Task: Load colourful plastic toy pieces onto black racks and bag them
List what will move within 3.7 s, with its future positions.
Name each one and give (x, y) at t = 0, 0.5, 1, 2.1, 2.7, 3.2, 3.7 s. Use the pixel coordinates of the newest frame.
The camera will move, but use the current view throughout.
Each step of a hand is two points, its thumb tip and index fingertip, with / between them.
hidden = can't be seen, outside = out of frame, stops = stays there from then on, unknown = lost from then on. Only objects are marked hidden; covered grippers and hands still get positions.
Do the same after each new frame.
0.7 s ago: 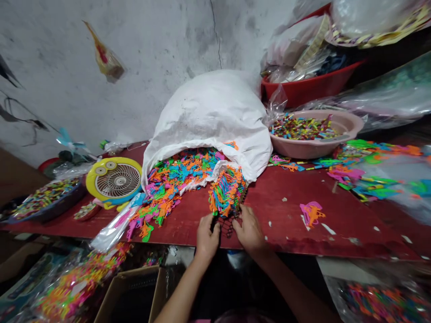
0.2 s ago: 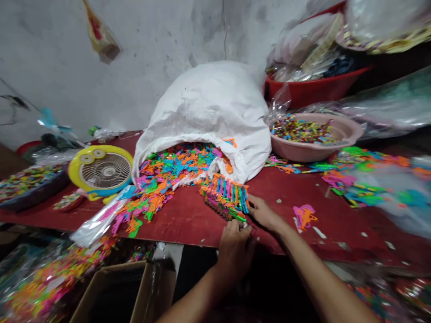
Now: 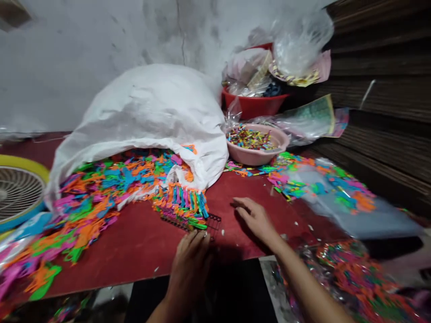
black rack loaded with colourful toy pieces: (183, 208) (188, 207) (190, 205) (187, 214) (182, 213) (184, 217) (183, 218)
bunch of orange and pink toy pieces: (277, 179) (277, 179) (290, 182) (225, 207) (212, 215) (209, 207) hidden
left hand: (206, 250)/(212, 236) (224, 239)/(222, 221) (201, 235)/(204, 225) (214, 203)/(207, 199) (210, 198)/(205, 195) (207, 195)/(210, 194) (214, 198)/(217, 193)
right hand: (241, 206)/(233, 199) (294, 186)/(290, 181) (302, 186)/(304, 194) (220, 211)/(223, 219) (210, 218)/(213, 217) (209, 212)/(221, 226) unknown

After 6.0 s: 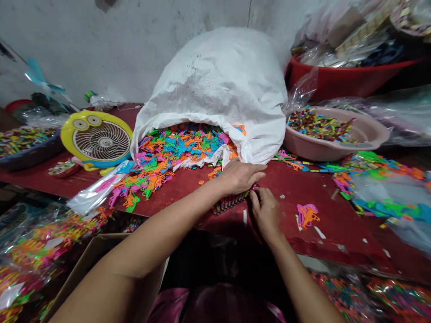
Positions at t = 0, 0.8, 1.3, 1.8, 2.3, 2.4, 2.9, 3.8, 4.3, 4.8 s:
black rack loaded with colourful toy pieces: (230, 194) (228, 193) (230, 192) (212, 190) (210, 190) (210, 190) (206, 187) (205, 183) (210, 184) (211, 182)
left hand: (265, 175)/(266, 171) (263, 176)/(262, 174) (259, 179)/(257, 177) (231, 201)/(241, 197) (214, 213)/(210, 213) (210, 213)/(206, 212) (205, 209)/(203, 215) (207, 211)/(202, 212) (211, 210)/(207, 213) (211, 209)/(209, 210)
right hand: (253, 191)/(251, 193) (249, 192)/(249, 195) (249, 197)/(246, 196) (243, 209)/(242, 206) (232, 223)/(231, 225) (231, 223)/(230, 227) (228, 212)/(225, 210) (252, 220)/(241, 213) (366, 198)/(361, 203) (360, 192)/(362, 202)

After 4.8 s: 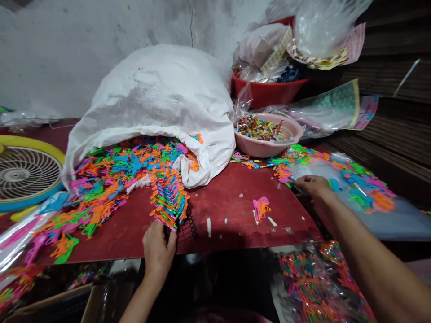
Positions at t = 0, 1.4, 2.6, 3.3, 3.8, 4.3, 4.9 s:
black rack loaded with colourful toy pieces: (170, 197) (183, 192) (173, 190) (173, 185) (169, 186) stops
bunch of orange and pink toy pieces: (284, 173) (198, 214) (179, 206) (180, 204) (167, 209) stops
left hand: (172, 228)/(170, 229) (172, 222)/(175, 211) (184, 208)/(176, 217) (180, 207)/(177, 210) (151, 216)/(150, 208) (162, 221)/(161, 214) (162, 222)/(160, 214)
right hand: (293, 179)/(296, 186) (188, 219)/(190, 217) (192, 219)/(188, 217) (181, 212)/(180, 211) (174, 215)/(180, 212) stops

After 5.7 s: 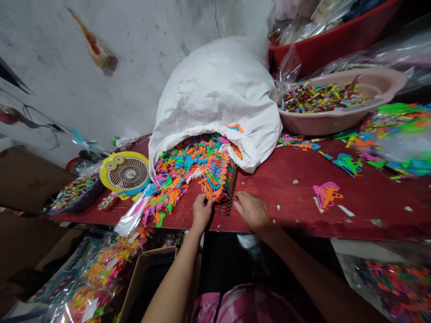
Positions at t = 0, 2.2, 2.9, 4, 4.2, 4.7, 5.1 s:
black rack loaded with colourful toy pieces: (219, 179) (240, 186) (244, 182) (239, 183) (237, 184) stops
bunch of green and pink toy pieces: hidden (382, 157) (301, 180) (275, 185) (279, 185) (288, 189) (281, 189)
left hand: (211, 199)/(213, 197) (227, 209)/(211, 197) (252, 190)/(248, 175) (254, 190)/(252, 173) (266, 189)/(260, 178) (261, 180)/(255, 180) (263, 181)/(256, 178)
right hand: (237, 202)/(238, 201) (366, 167)/(377, 172) (285, 191)/(287, 191) (277, 197)/(278, 195) (277, 196)/(277, 194) (277, 199)/(282, 203) (263, 196)/(268, 205)

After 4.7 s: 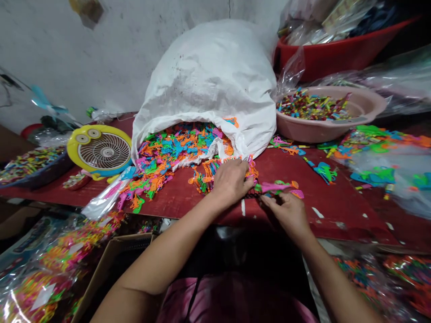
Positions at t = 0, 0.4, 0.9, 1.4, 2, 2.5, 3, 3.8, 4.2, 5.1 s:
black rack loaded with colourful toy pieces: (226, 178) (223, 178) (221, 179) (222, 180) (220, 176) (220, 177) (216, 176) (215, 175) (212, 174) (205, 176)
bunch of green and pink toy pieces: (273, 188) (266, 187) (268, 186) (262, 186) hidden hidden hidden hidden hidden hidden
left hand: (251, 176)/(245, 176) (252, 178)/(246, 174) (249, 175)/(246, 177) (252, 176)/(254, 167) (256, 181)/(256, 174) (254, 173)/(248, 174) (238, 170)/(245, 168) (243, 171)/(246, 164) (231, 171)/(238, 169) (234, 170)/(232, 169)
right hand: (262, 196)/(266, 200) (249, 192)/(251, 201) (252, 194)/(260, 209) (248, 193)/(252, 203) (247, 190)/(244, 188) (251, 184)/(252, 165) (246, 181)/(245, 160) (243, 187)/(242, 184) (239, 183)/(237, 186) (233, 186)/(231, 187)

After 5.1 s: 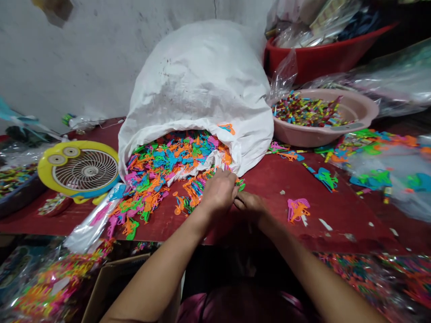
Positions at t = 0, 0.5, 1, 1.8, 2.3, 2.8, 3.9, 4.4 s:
black rack loaded with colourful toy pieces: (205, 193) (204, 191) (202, 204) hidden hidden (202, 194) (201, 201) (197, 199)
bunch of blue and green toy pieces: (327, 179) (327, 179) (327, 179) (327, 179) hidden hidden (229, 203) (221, 203)
left hand: (237, 187)/(234, 185) (235, 191)/(232, 187) (226, 217)/(219, 198) unknown
right hand: (235, 200)/(232, 200) (236, 202)/(231, 199) (232, 232)/(227, 230) (238, 244)/(230, 241) (320, 171)/(301, 167) unknown

